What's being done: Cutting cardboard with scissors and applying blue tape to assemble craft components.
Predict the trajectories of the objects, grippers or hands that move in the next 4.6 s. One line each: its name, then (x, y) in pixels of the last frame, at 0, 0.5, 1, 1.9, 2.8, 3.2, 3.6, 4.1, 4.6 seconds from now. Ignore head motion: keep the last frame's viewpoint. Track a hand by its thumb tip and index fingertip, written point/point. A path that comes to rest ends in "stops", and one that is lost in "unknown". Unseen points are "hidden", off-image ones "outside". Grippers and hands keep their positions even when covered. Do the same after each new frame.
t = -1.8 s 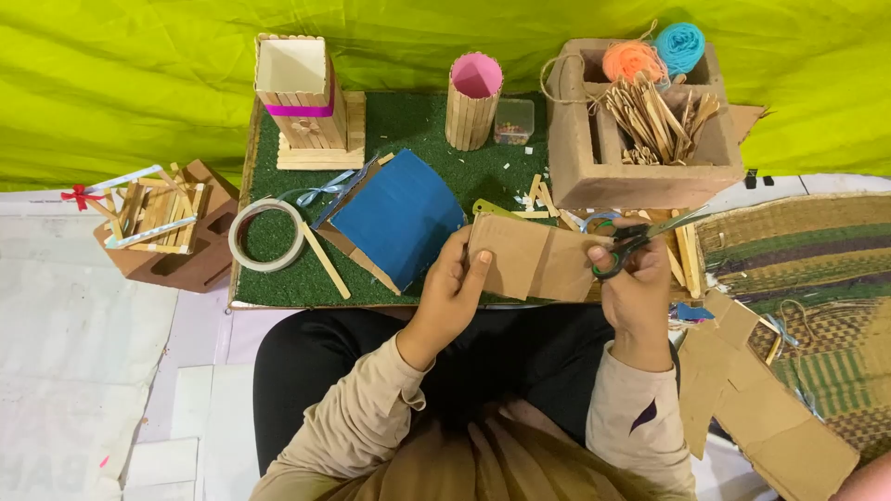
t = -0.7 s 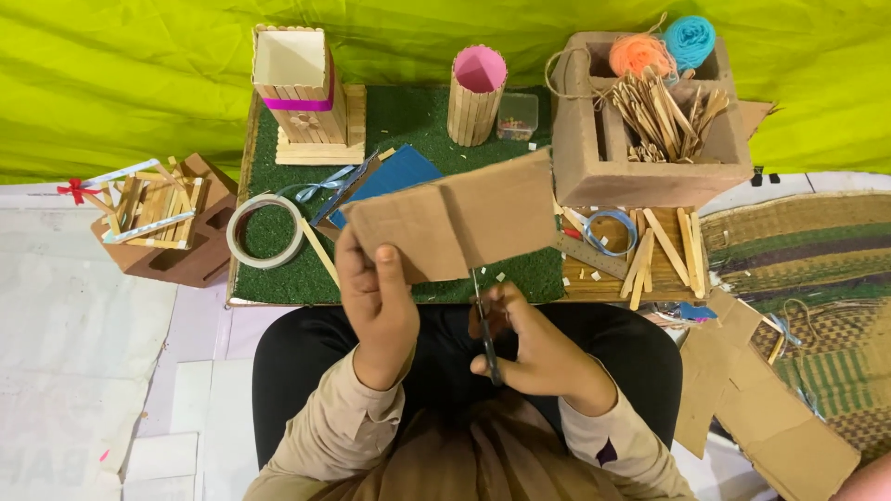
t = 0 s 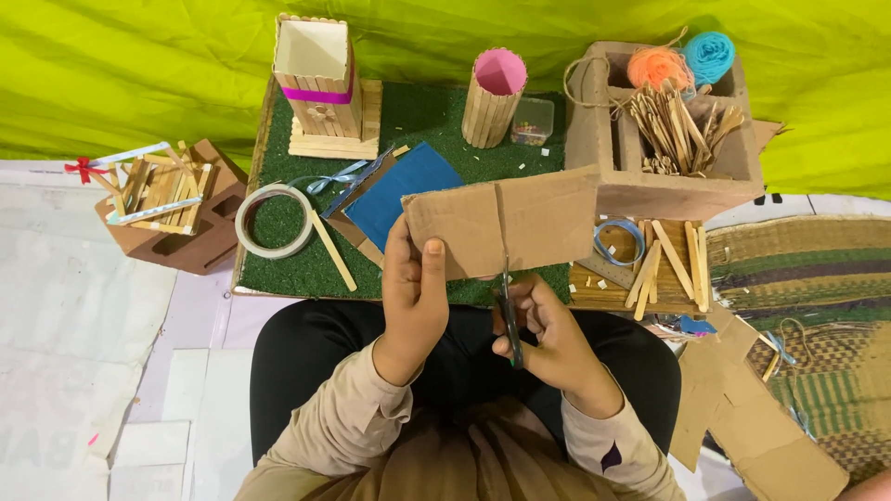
green-handled scissors: (510, 317) (507, 310) (507, 313) (505, 306) (513, 310) (509, 310) (513, 309) (524, 297) (530, 289)
small layered brown cardboard piece: (457, 232) (450, 231) (456, 232) (456, 228) (472, 241) (475, 242) (476, 244) (491, 252) (501, 256)
flat brown cardboard rectangle: (548, 218) (538, 215) (543, 222) (541, 219) (560, 239) (562, 242) (568, 253) (581, 270) (585, 279)
left hand: (427, 244)/(419, 197) (423, 243)/(411, 196) (469, 252)/(429, 198) (466, 252)/(436, 207) (478, 259)/(457, 208) (482, 260)/(464, 209) (482, 262)/(470, 211) (495, 269)/(488, 219) (497, 272)/(493, 218)
right hand: (488, 344)/(508, 302) (491, 334)/(507, 306) (486, 331)/(504, 304) (488, 326)/(507, 305) (485, 326)/(503, 292) (488, 321)/(508, 299) (486, 326)/(496, 292) (478, 301)/(505, 318) (496, 289)/(508, 292)

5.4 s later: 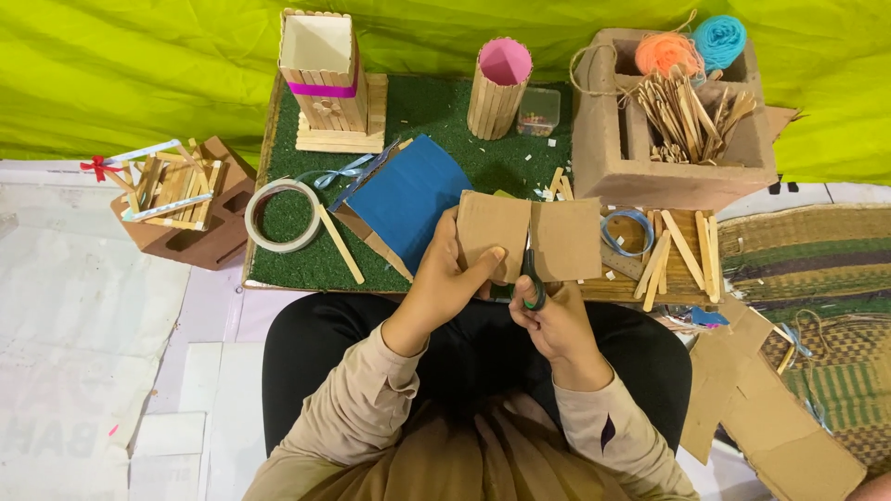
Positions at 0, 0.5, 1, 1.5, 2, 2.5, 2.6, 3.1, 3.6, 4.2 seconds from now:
green-handled scissors: (529, 262) (531, 260) (551, 241) (579, 234) (587, 227) (505, 291) (493, 290) (488, 289) (495, 282) (521, 278)
small layered brown cardboard piece: (493, 237) (496, 241) (499, 253) (491, 256) stops
flat brown cardboard rectangle: (568, 239) (573, 241) (586, 250) stops
folded blue cardboard: (406, 199) (406, 199) (427, 199) (411, 180) (409, 182) stops
left hand: (493, 251)/(484, 207) (495, 255)/(487, 215) (500, 267)/(484, 218) (501, 271)/(461, 231) (502, 297)/(467, 261) (489, 296)/(465, 263) (482, 300)/(466, 263) (487, 294)/(470, 266) (491, 289)/(475, 263) (498, 293)/(474, 263)
right hand: (522, 274)/(512, 267) (521, 266)/(516, 271) (564, 240)/(542, 266) (581, 233)/(579, 247) (571, 234)/(579, 253) (487, 297)/(515, 310) (477, 300)/(506, 312) (472, 291)/(498, 307) (482, 280)/(504, 298) (509, 273)/(531, 295)

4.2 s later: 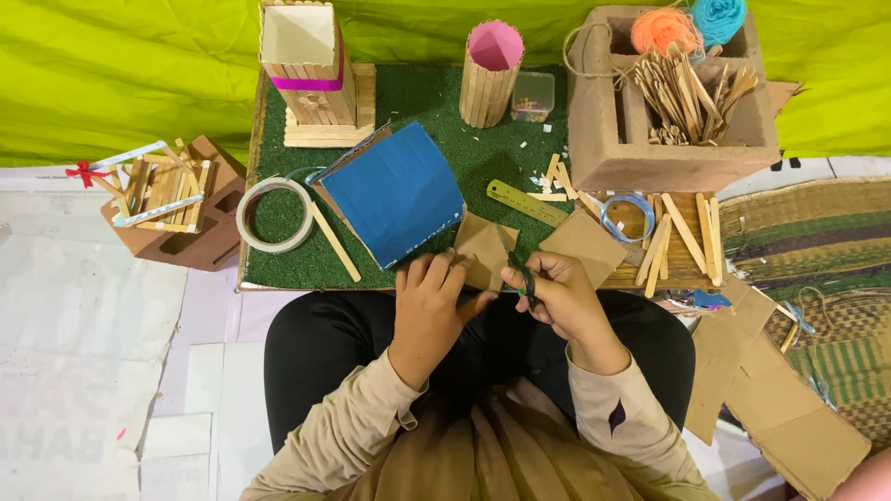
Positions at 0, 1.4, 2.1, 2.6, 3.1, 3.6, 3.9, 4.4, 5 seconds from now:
green-handled scissors: (519, 274) (625, 191) (514, 273) (495, 281) (499, 288) (526, 280) stops
small layered brown cardboard piece: (484, 249) (529, 189) (433, 202) (424, 210) (433, 208) (475, 225) (476, 228) (471, 227) (480, 230)
left hand: (496, 291)/(471, 262) (520, 206)/(510, 184) (455, 223)/(432, 187) (442, 230)/(419, 193) (445, 231)/(426, 193) (478, 249)/(456, 200) (480, 252)/(453, 197) (479, 249)/(456, 194) (486, 255)/(473, 203)
right hand: (507, 270)/(530, 291) (564, 194)/(600, 181) (487, 307)/(494, 254) (472, 312)/(478, 267) (477, 313)/(478, 267) (500, 297)/(500, 256) (506, 309)/(506, 267) (503, 302)/(507, 268) (502, 303)/(511, 276)

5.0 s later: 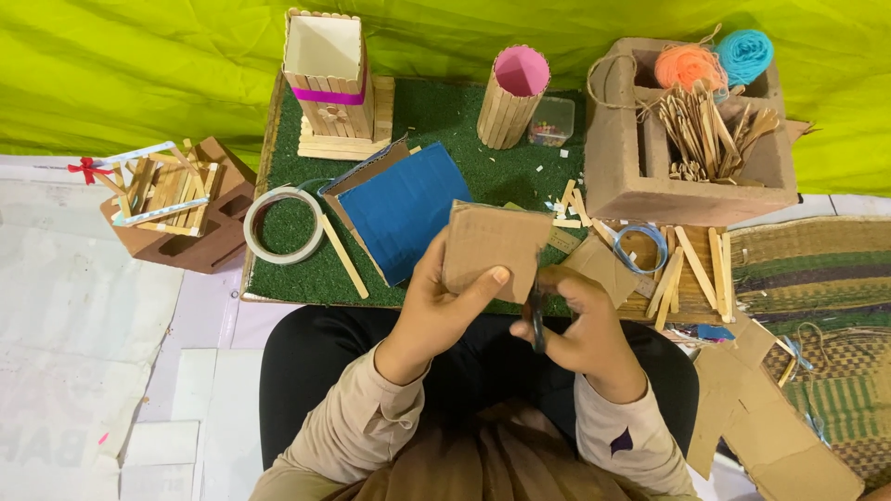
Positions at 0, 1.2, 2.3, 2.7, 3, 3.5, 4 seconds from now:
left hand: (501, 277)/(490, 222) (496, 275)/(476, 216) (503, 284)/(491, 227) (494, 280)/(486, 230) (501, 284)/(497, 236) (494, 281)/(496, 245) (494, 284)/(498, 253)
right hand: (513, 325)/(522, 298) (506, 339)/(517, 287) (499, 368)/(516, 303) (490, 339)/(521, 310) (494, 355)/(526, 311) (493, 337)/(529, 313) (499, 340)/(528, 314)

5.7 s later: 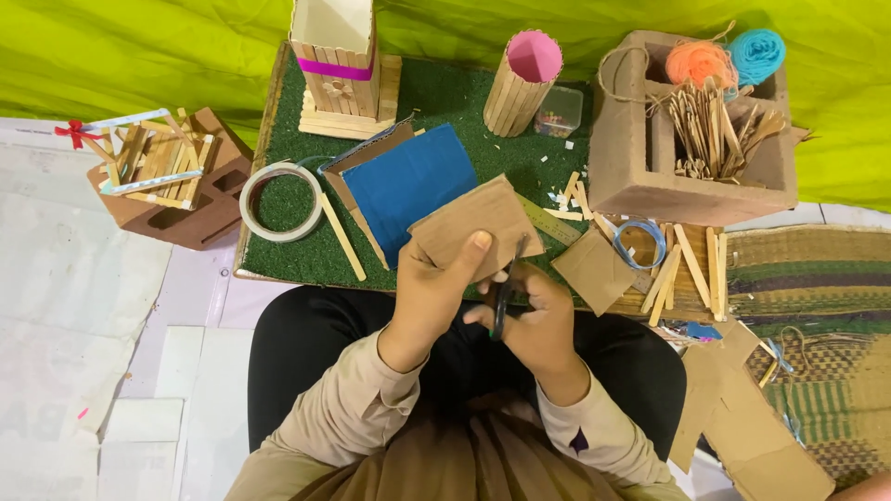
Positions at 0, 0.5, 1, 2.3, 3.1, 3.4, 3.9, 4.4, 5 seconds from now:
green-handled scissors: (504, 292) (515, 296) (525, 304) (530, 294) (536, 294) (538, 304) (532, 293) (524, 293) (496, 303)
small layered brown cardboard piece: (475, 230) (489, 240) (488, 243) (486, 247) (492, 253) (497, 263) (493, 257) (479, 259) (475, 244)
left hand: (489, 247)/(484, 229) (503, 257)/(495, 242) (501, 260)/(496, 240) (489, 261)/(490, 231) (489, 269)/(494, 234) (491, 278)/(502, 246) (486, 272)/(497, 239) (470, 274)/(480, 244) (496, 250)/(498, 265)
right hand: (458, 312)/(487, 283) (472, 321)/(506, 275) (488, 340)/(514, 297) (495, 327)/(530, 296) (506, 325)/(534, 296) (491, 344)/(534, 297) (496, 326)/(533, 293) (497, 331)/(524, 288) (448, 337)/(491, 288)

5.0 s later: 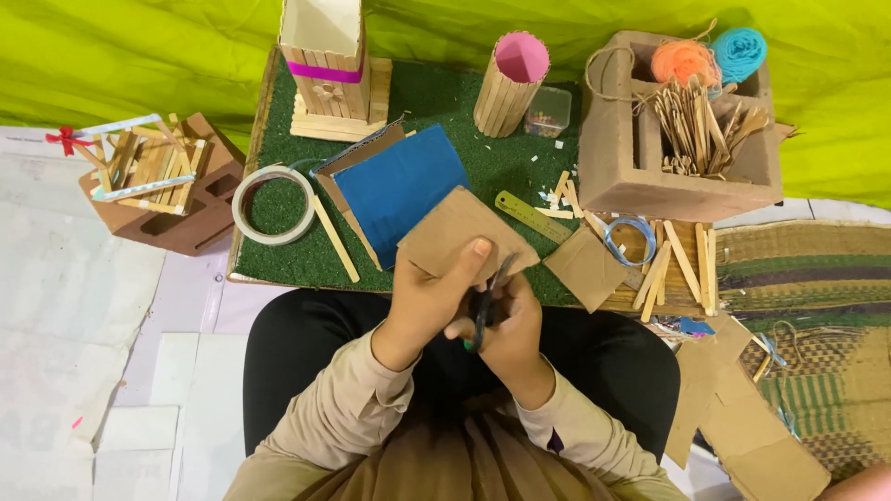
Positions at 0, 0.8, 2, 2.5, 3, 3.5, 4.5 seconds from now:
green-handled scissors: (487, 299) (501, 291) (510, 282) (516, 293) (509, 291) (520, 292) (583, 264)
small layered brown cardboard piece: (465, 239) (475, 241) (466, 239) (466, 237) (454, 238) (475, 242) (494, 221)
left hand: (485, 245)/(488, 261) (494, 250)/(496, 246) (491, 254)/(494, 246) (493, 261)/(498, 238) (478, 259)/(483, 227) (493, 264)/(503, 229) (486, 221)/(503, 216)
right hand: (441, 333)/(482, 285) (464, 331)/(509, 248) (463, 325)/(513, 258) (486, 337)/(522, 260) (476, 333)/(518, 267) (488, 318)/(528, 276) (535, 263)/(567, 237)

